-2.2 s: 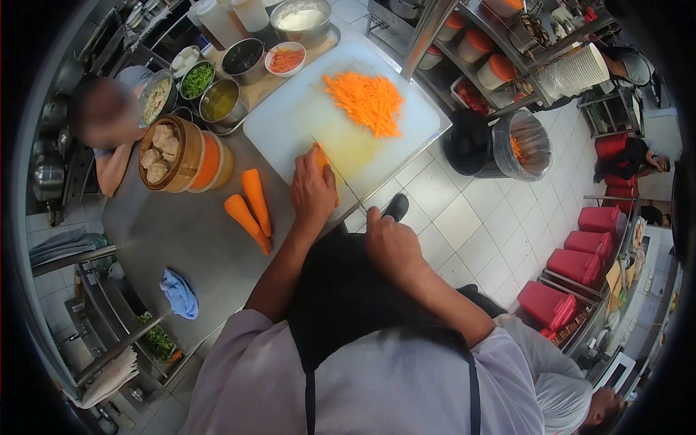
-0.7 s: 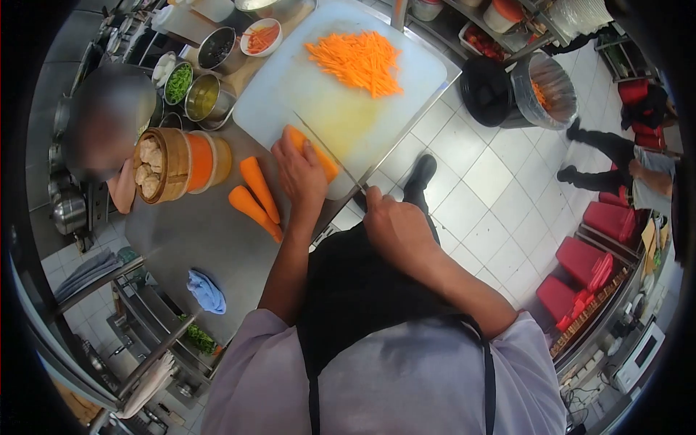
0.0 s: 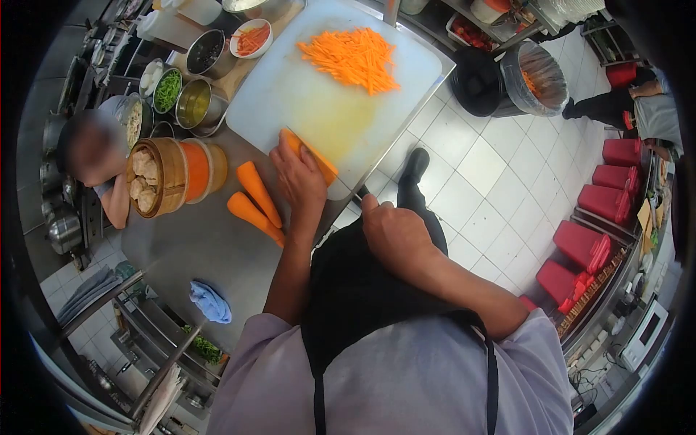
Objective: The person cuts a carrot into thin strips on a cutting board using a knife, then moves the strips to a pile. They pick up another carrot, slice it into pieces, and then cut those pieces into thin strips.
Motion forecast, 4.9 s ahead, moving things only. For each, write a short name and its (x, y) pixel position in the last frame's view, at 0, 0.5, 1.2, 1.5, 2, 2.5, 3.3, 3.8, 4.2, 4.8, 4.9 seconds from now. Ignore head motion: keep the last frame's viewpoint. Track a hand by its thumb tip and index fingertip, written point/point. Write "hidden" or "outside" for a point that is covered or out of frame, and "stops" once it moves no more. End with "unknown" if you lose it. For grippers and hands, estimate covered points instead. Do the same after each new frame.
chef's knife: (331, 171) (300, 138) (329, 168) (329, 172) (310, 150) (313, 141) (351, 112) (365, 137) (345, 136) (326, 124) (330, 126)
peeled carrot: (311, 156) (303, 152) (310, 156) (309, 157) (308, 155) (307, 151) (299, 142) stops
flat carrot slab: hidden hidden (328, 155) (328, 155) (328, 155) (328, 155) (339, 148) (350, 147) stops
left hand: (305, 147)/(283, 131) (305, 147)/(281, 131) (304, 147)/(282, 133) (304, 148)/(282, 134) (304, 146)/(281, 131) (318, 154)/(283, 137) (327, 153)/(331, 137) (341, 148)/(344, 148) (340, 149)/(345, 143) (340, 152)/(341, 151) (338, 151)/(340, 151)
right hand: (376, 220)/(379, 215) (340, 185)/(341, 177) (377, 224)/(383, 214) (379, 224)/(381, 220) (357, 200)/(357, 195) (355, 184)/(359, 176) (393, 166)/(401, 160) (407, 183)/(414, 178) (393, 178)/(397, 171) (380, 162)/(382, 157) (378, 162)/(380, 159)

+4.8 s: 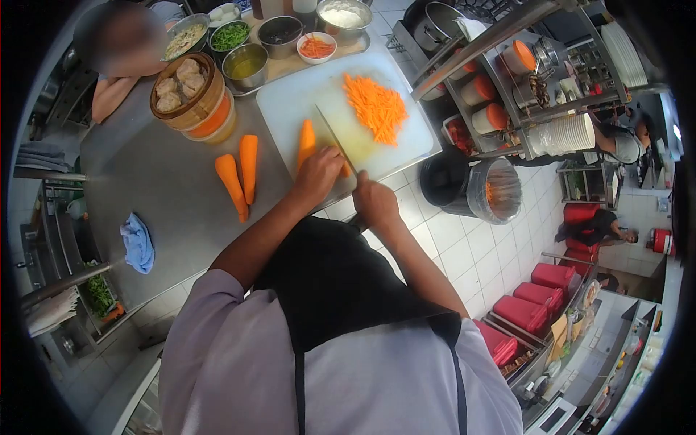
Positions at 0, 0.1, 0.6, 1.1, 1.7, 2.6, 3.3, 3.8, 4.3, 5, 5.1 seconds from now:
chef's knife: (338, 142) (339, 146) (333, 140) (329, 134) (339, 130) (325, 131) (358, 141) (346, 122) (400, 158) (358, 149) (353, 144)
flat carrot slab: (345, 167) (345, 168) (343, 168) (343, 165) (339, 154) (344, 155) hidden hidden hidden hidden hidden
left hand: (338, 167)/(338, 168) (337, 166)/(338, 166) (336, 167)/(336, 169) (335, 168)/(334, 170) (333, 168)/(334, 169) (335, 171)/(338, 169) (302, 169)/(301, 154) (367, 170)/(391, 156) (351, 132)/(372, 114) (314, 159)/(306, 139) (315, 162)/(304, 139)
right hand: (362, 190)/(365, 187) (359, 190)/(362, 188) (355, 184)/(359, 182) (351, 184)/(355, 180) (355, 175)/(361, 174) (354, 170)/(358, 167) (376, 179)/(382, 173) (383, 171)/(392, 164) (424, 193)/(435, 189) (373, 187)/(379, 187) (371, 189)/(379, 186)

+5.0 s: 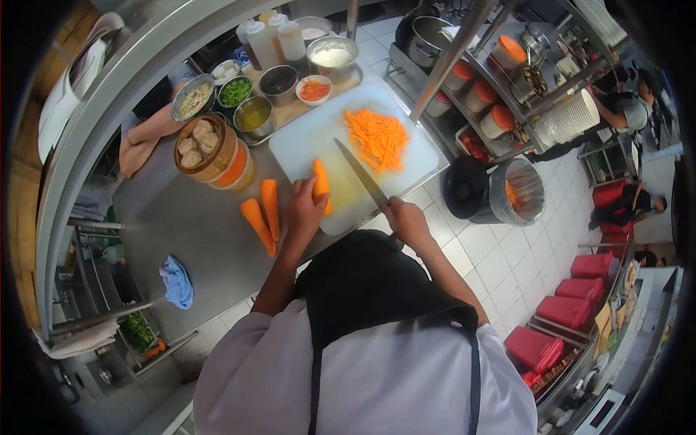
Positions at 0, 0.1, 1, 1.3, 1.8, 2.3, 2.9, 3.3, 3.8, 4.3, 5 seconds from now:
chef's knife: (365, 178) (358, 175) (353, 199) (351, 200) (336, 166) (346, 190) (335, 166) (345, 187) (328, 158) (341, 184) (328, 161)
left hand: (326, 194)/(316, 176) (327, 196)/(315, 177) (334, 185)/(330, 170) stops
right hand: (384, 211)/(391, 210) (380, 213)/(388, 210) (373, 246)/(380, 243) (372, 250)/(374, 245) (351, 208)/(356, 205) (369, 238)/(375, 233) (353, 209)/(358, 205) (367, 239)/(372, 233) (344, 196)/(351, 193) (364, 231)/(370, 223) (346, 200)/(354, 196)

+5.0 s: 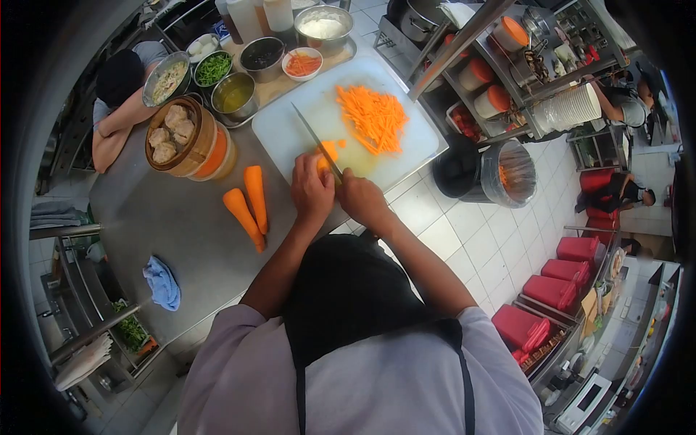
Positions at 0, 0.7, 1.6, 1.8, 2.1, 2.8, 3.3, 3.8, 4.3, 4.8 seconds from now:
chef's knife: (320, 145) (340, 179) (332, 165) (338, 176) (331, 165) (334, 167) (336, 176) (338, 176) (319, 151) (363, 139)
peeled carrot: (322, 167) (321, 169) (319, 169) (319, 170) (320, 170) (319, 170) (319, 170) (319, 169) (318, 170) (327, 185)
left hand: (326, 171)/(320, 155) (324, 171)/(318, 156) (322, 172)/(315, 158) (322, 172)/(315, 158) (324, 172)/(316, 158) (322, 171)/(314, 159) (324, 172)/(315, 159) (324, 173)/(314, 158) (323, 170)/(315, 157) (324, 139)/(315, 127)
right hand: (341, 187)/(350, 183) (367, 227)/(373, 222) (361, 209)/(364, 205) (366, 222)/(370, 218) (358, 213)/(362, 209) (362, 213)/(366, 208) (368, 224)/(371, 220) (370, 222)/(373, 218) (344, 194)/(349, 188) (376, 193)/(383, 191)

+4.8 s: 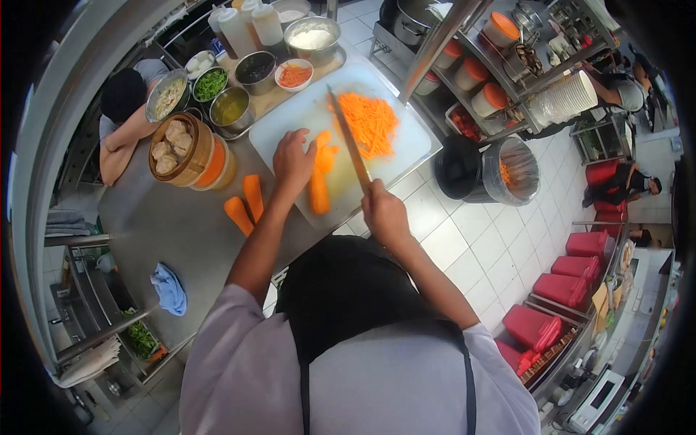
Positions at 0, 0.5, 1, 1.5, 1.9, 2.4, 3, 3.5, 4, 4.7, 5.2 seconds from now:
chef's knife: (351, 144) (385, 170) (392, 175) (362, 185) (336, 185) (338, 191) (315, 164) (329, 178) (331, 184) (314, 165) (328, 182)
peeled carrot: (319, 191) (319, 191) (319, 191) (319, 191) (315, 178) stops
left hand: (316, 145)/(307, 135) (323, 137)/(319, 129) (325, 140)/(325, 137) (310, 157)/(306, 150) (316, 179)/(309, 165) stops
right hand: (366, 195)/(373, 193) (392, 220)/(399, 222) (397, 226)/(405, 228) (383, 232)/(390, 230) (369, 232)/(373, 227) (372, 235)/(375, 231) (348, 204)/(349, 200) (363, 222)/(366, 216) (364, 226)/(369, 223) (346, 202)/(348, 200) (363, 225)/(366, 221)

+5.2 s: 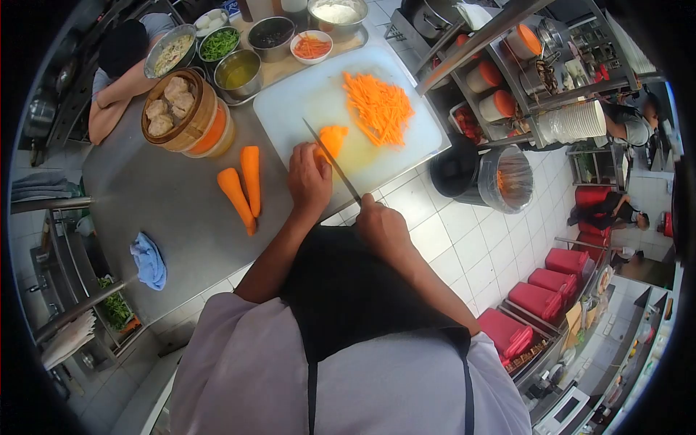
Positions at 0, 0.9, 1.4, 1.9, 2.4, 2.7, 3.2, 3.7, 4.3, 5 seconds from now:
chef's knife: (335, 164) (316, 139) (335, 164) (325, 154) (320, 143) (331, 161) (330, 161) (310, 136) (329, 162) (313, 142)
right hand: (367, 215)/(370, 211) (346, 182)/(349, 179) (367, 213)/(370, 209) (358, 203)/(361, 200) (350, 189)/(355, 186) (365, 208)/(367, 204) (363, 210)/(366, 206) (342, 177)/(345, 176) (366, 212)/(368, 208) (343, 183)/(347, 180)

